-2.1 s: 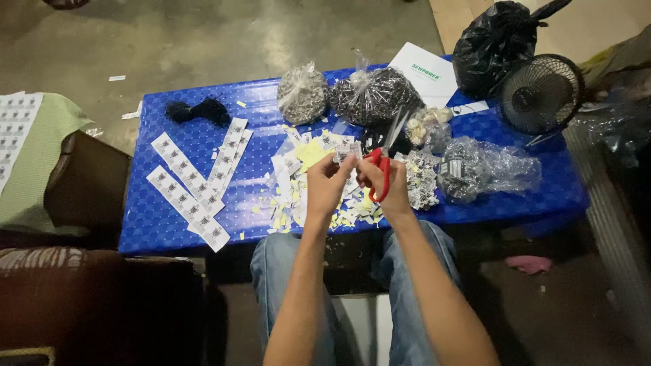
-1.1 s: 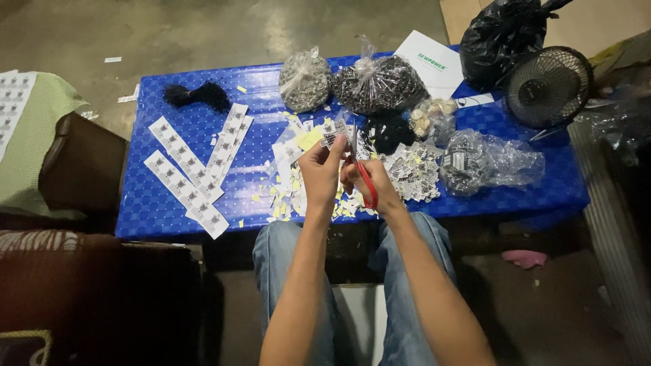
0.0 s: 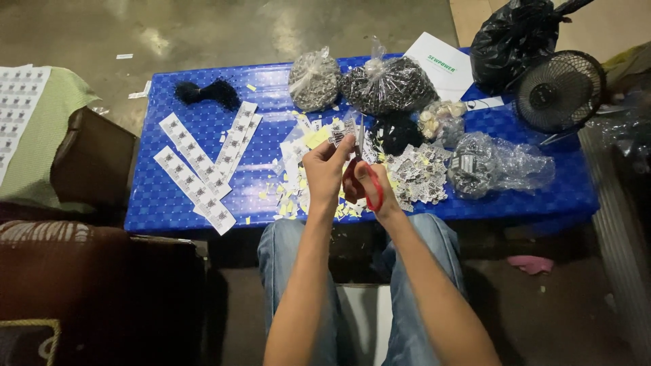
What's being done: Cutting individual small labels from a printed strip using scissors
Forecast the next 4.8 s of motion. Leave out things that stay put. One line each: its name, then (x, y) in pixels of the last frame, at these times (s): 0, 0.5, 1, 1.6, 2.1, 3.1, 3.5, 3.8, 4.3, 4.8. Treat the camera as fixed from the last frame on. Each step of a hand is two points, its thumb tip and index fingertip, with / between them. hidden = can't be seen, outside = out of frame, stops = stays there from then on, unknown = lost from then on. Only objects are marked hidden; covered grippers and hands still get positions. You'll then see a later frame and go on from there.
red-handled scissors: (361, 166) (367, 165) (362, 163) (363, 162) (368, 165) (366, 168) (398, 144) (409, 143) (381, 161) (374, 167)
small printed label: (345, 132) (345, 134) (347, 132) (349, 133) (346, 136) (339, 134) (364, 142) (376, 139) (359, 131) (362, 131)
left hand: (351, 140)/(350, 156) (353, 139)/(351, 153) (353, 138)/(354, 150) (352, 140)/(353, 153) (352, 143)/(351, 155) (345, 133)/(351, 148) (371, 147)/(364, 143) (366, 140)/(366, 133) (354, 139)/(360, 142) (360, 141)/(364, 145)
right hand: (355, 158)/(346, 191) (359, 165)/(361, 194) (356, 155)/(349, 190) (357, 155)/(350, 192) (364, 161)/(362, 192) (353, 169)/(361, 194) (372, 149)/(372, 158) (381, 145)/(382, 152) (361, 164)/(361, 169) (356, 168)/(365, 193)

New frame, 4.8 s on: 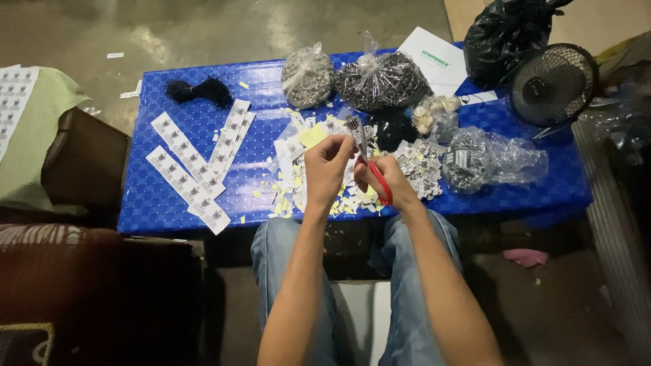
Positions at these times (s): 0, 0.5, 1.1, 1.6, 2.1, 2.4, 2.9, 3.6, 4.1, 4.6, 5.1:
red-handled scissors: (368, 164) (369, 164) (370, 157) (395, 141) (384, 145) (361, 160) (356, 161) (361, 161) stops
small printed label: (355, 128) (357, 128) (341, 123) (366, 132) (340, 134) (339, 131) (340, 133) (344, 133) stops
left hand: (353, 138)/(358, 141) (353, 137)/(356, 139) (337, 133)/(343, 136) (365, 140)/(365, 140) (347, 134)/(348, 148) (336, 131)/(340, 142) (347, 132)/(350, 143) (352, 137)/(346, 157) (350, 142)/(347, 150) (351, 145)/(349, 146) (350, 143)/(348, 144)
right hand: (350, 166)/(360, 190) (351, 163)/(362, 190) (345, 161)/(356, 179) (364, 142)/(364, 156) (353, 148)/(357, 162) (338, 163)/(346, 176) (336, 162)/(342, 184) (343, 152)/(342, 182) (350, 163)/(353, 183) (348, 154)/(351, 186) (355, 158)/(365, 186)

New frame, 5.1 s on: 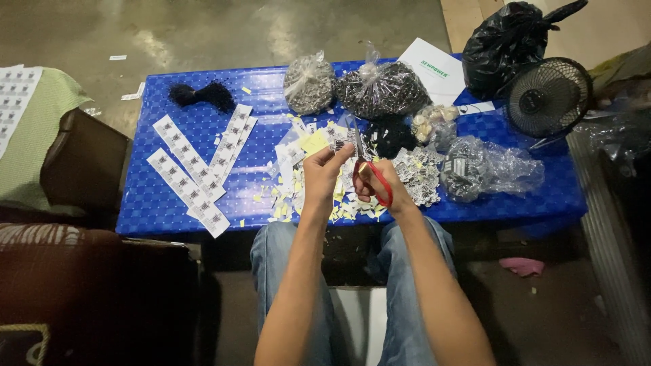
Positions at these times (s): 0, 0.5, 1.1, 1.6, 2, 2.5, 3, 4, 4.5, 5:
red-handled scissors: (364, 165) (361, 164) (361, 164) (364, 165) (359, 164) (363, 164) (362, 163) (377, 153) (395, 147) (404, 140)
small printed label: (344, 141) (342, 141) (340, 147) (339, 150) (340, 149) (346, 151) (342, 151) (341, 148) (354, 152) (335, 154)
left hand: (350, 148)/(348, 149) (350, 149)/(348, 153) (356, 141)/(354, 143) (356, 146)/(354, 145) (355, 144)/(354, 144) (359, 146)/(358, 149) (358, 145)/(355, 144) (354, 142)/(351, 149) (364, 156)/(362, 159) (349, 158)/(346, 165)
right hand: (355, 163)/(365, 191) (353, 160)/(352, 187) (350, 161)/(353, 192) (354, 168)/(359, 193) (349, 158)/(349, 186) (359, 157)/(348, 187) (356, 156)/(353, 187) (366, 146)/(358, 176) (368, 147)/(366, 159) (375, 140)/(378, 156)

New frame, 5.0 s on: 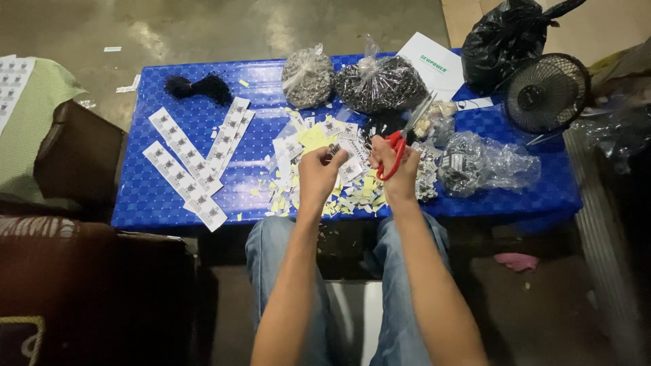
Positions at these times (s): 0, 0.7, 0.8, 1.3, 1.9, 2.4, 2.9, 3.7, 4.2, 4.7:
red-handled scissors: (402, 137) (374, 146) (374, 146) (362, 153) (372, 153) (435, 152) (418, 150) (373, 139) (359, 183) (358, 202)
small printed label: (333, 150) (342, 156) (342, 153) (331, 152) (349, 161) hidden hidden hidden hidden hidden
white square label with black print: hidden hidden hidden hidden hidden hidden hidden (329, 152) (330, 200) (337, 198)
left hand: (347, 155)/(344, 161) (354, 159)/(347, 161) (347, 152)/(344, 156) (331, 150)/(328, 162) (354, 154)/(347, 165) (313, 153)/(316, 155) (331, 168)/(321, 159) (331, 169)/(323, 161) (337, 211)/(328, 194) (336, 207)/(339, 210)
right hand: (373, 137)/(376, 153) (343, 156)/(347, 154) (343, 159)/(346, 157) (334, 157)/(342, 156) (348, 170)/(354, 169) (414, 160)/(423, 165) (394, 147)/(401, 160) (356, 141)/(357, 148) (330, 189)/(344, 199) (342, 209)/(343, 209)

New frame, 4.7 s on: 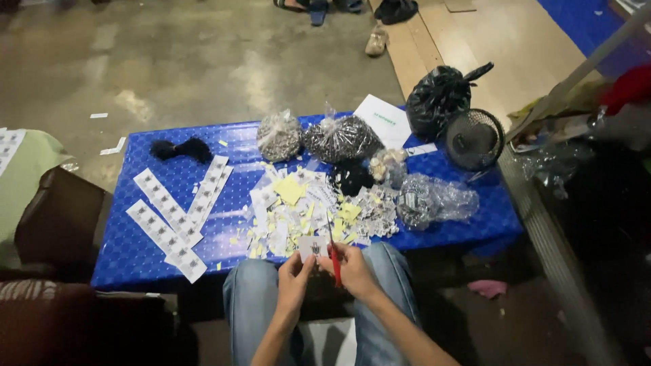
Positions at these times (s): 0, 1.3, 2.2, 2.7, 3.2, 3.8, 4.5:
red-handled scissors: (333, 249) (343, 188) (336, 197) (350, 187) (328, 206) (317, 210) (315, 208)
white square label with black print: (313, 247) (312, 185) (314, 184) (323, 186) (303, 181) (292, 182) (299, 185)
left hand: (313, 256)/(316, 258) (309, 189)/(313, 203) (311, 184)/(313, 190) (325, 188)/(326, 187) (311, 184)/(310, 196) (294, 186)/(299, 191) (302, 188)/(305, 195)
right hand: (318, 257)/(319, 257) (322, 193)/(328, 198) (316, 201)/(321, 204) (330, 190)/(335, 195) (314, 205)/(322, 224) (307, 217)/(313, 227) (303, 206)/(311, 231)

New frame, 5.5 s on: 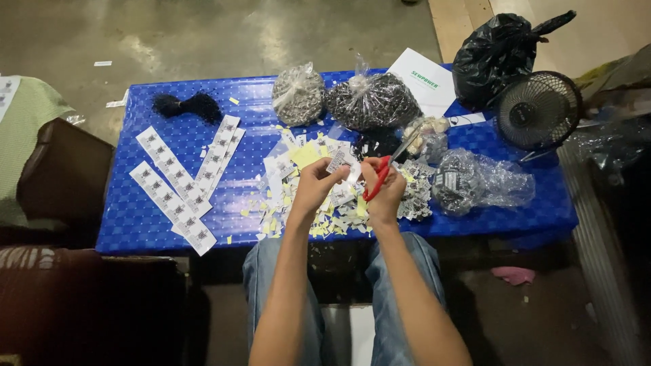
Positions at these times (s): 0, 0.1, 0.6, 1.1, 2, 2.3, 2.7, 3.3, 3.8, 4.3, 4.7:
red-handled scissors: (388, 164) (388, 163) (394, 162) (376, 153) (379, 157) (384, 155) (368, 161) (348, 176) stops
white square label with black print: (343, 164) (341, 163) (344, 165) (329, 152) (356, 159) (357, 150) (341, 154) (326, 148) (331, 152) (326, 151) (322, 149)
left hand: (351, 167)/(347, 169) (348, 163)/(345, 164) (345, 171)/(340, 164) (329, 155)/(329, 154) (359, 169)/(357, 162) (364, 166)/(353, 159) (356, 161)/(351, 169) (340, 153)/(339, 160) (343, 152)/(344, 163) (343, 155)/(340, 162) (338, 150)/(339, 160)
right hand: (362, 162)/(361, 163) (362, 163)/(361, 162) (365, 161)/(368, 161) (356, 166)/(359, 157) (361, 161)/(366, 166) (363, 162)/(369, 163) (347, 168)/(350, 171) (332, 183)/(334, 191) (336, 175)/(338, 196) (340, 183)/(341, 199) (339, 184)/(345, 201)

